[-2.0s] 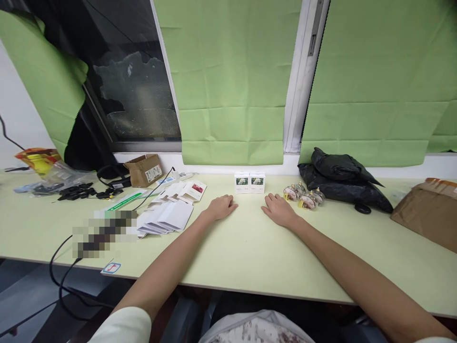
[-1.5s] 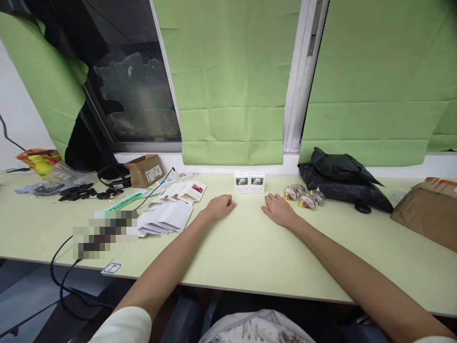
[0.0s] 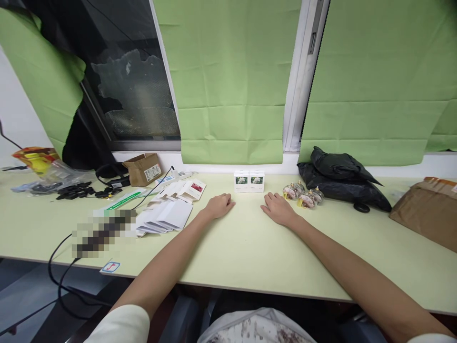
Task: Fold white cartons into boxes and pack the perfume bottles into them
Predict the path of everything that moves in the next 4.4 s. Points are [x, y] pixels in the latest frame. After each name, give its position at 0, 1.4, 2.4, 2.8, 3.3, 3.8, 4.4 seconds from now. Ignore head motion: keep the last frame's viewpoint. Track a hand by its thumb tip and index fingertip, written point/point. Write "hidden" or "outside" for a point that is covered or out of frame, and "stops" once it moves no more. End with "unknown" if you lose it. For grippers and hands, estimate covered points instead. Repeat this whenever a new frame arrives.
white carton with red flower picture: [195, 189] [195, 189] [195, 189] [195, 189] [198, 188] [207, 191] [240, 212]
left hand: [234, 203]/[228, 206] [234, 202]/[228, 206] [231, 201]/[226, 203] [226, 198]/[223, 199] [207, 197]/[200, 186] [217, 197]/[207, 192] [245, 208]/[237, 215]
right hand: [262, 206]/[266, 203] [262, 206]/[266, 203] [262, 206]/[266, 203] [269, 197]/[272, 197] [269, 199]/[270, 198] [267, 202]/[269, 201] [265, 205]/[266, 204]

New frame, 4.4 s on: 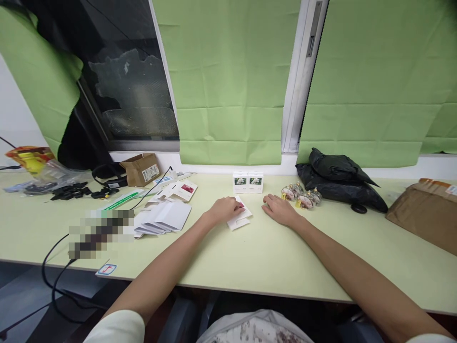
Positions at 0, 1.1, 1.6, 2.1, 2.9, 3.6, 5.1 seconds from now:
white carton with red flower picture: [239, 212] [255, 209] [255, 210] [254, 209] [254, 206] stops
left hand: [244, 209]/[236, 216] [253, 212]/[251, 199] [253, 211]/[253, 204] [247, 212]/[253, 207] [250, 218]/[253, 207] [252, 218]/[253, 206] [250, 208]/[244, 209]
right hand: [264, 206]/[265, 205] [263, 203]/[267, 207] [262, 203]/[265, 204] [261, 219]/[260, 206] [262, 216]/[256, 206] [262, 218]/[258, 206] [262, 208]/[262, 212]

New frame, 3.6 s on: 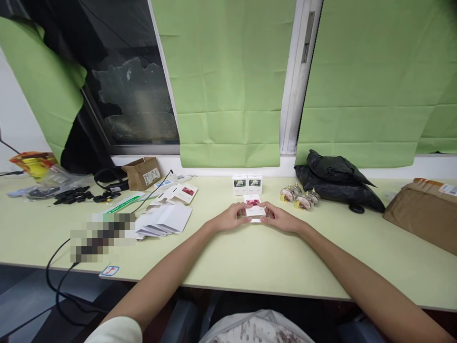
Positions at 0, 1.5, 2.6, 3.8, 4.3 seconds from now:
white carton with red flower picture: [253, 208] [254, 207] [258, 196] stops
left hand: [251, 220]/[253, 207] [250, 210]/[244, 211] [249, 212]/[249, 196] [239, 205]/[240, 201] [198, 201]/[190, 194]
right hand: [261, 219]/[258, 207] [262, 210]/[262, 213] [268, 208]/[266, 198] [272, 211]/[274, 215] [270, 212]/[272, 218]

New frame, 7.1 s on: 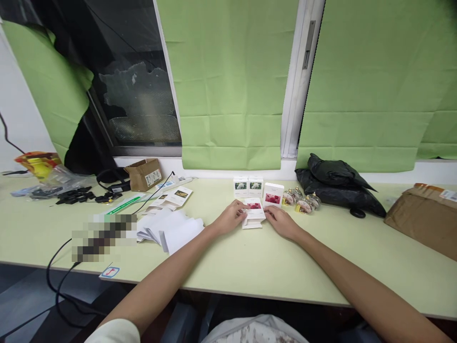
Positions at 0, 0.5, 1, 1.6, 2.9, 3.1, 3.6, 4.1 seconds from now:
left hand: [247, 214]/[251, 209] [248, 222]/[254, 210] [249, 219]/[253, 212] [251, 229]/[254, 212] [249, 214]/[253, 212] stops
right hand: [266, 213]/[262, 214] [264, 212]/[260, 209] [262, 218]/[260, 213] [259, 223]/[259, 214] [259, 214]/[256, 216] [261, 214]/[257, 215] [260, 219]/[258, 213] [260, 218]/[258, 213]

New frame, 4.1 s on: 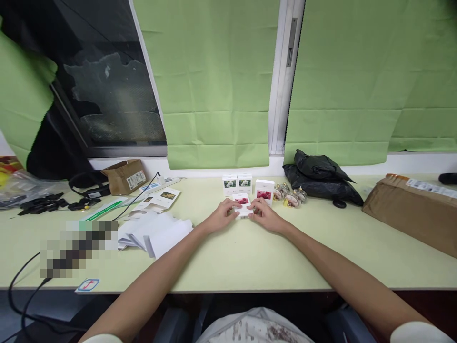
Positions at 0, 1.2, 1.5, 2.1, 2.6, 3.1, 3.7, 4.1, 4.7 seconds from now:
left hand: [239, 212]/[243, 207] [237, 210]/[233, 200] [236, 209]/[231, 190] [235, 205]/[233, 190] [235, 205]/[229, 196] [235, 204]/[231, 199] [235, 204]/[230, 198] [232, 201]/[231, 197] [229, 198]/[231, 198]
right hand: [250, 215]/[248, 211] [250, 213]/[250, 204] [252, 211]/[252, 203] [252, 209]/[250, 199] [253, 209]/[250, 191] [253, 210]/[249, 192] [253, 210]/[252, 196] [253, 210]/[251, 199] [253, 209]/[252, 200]

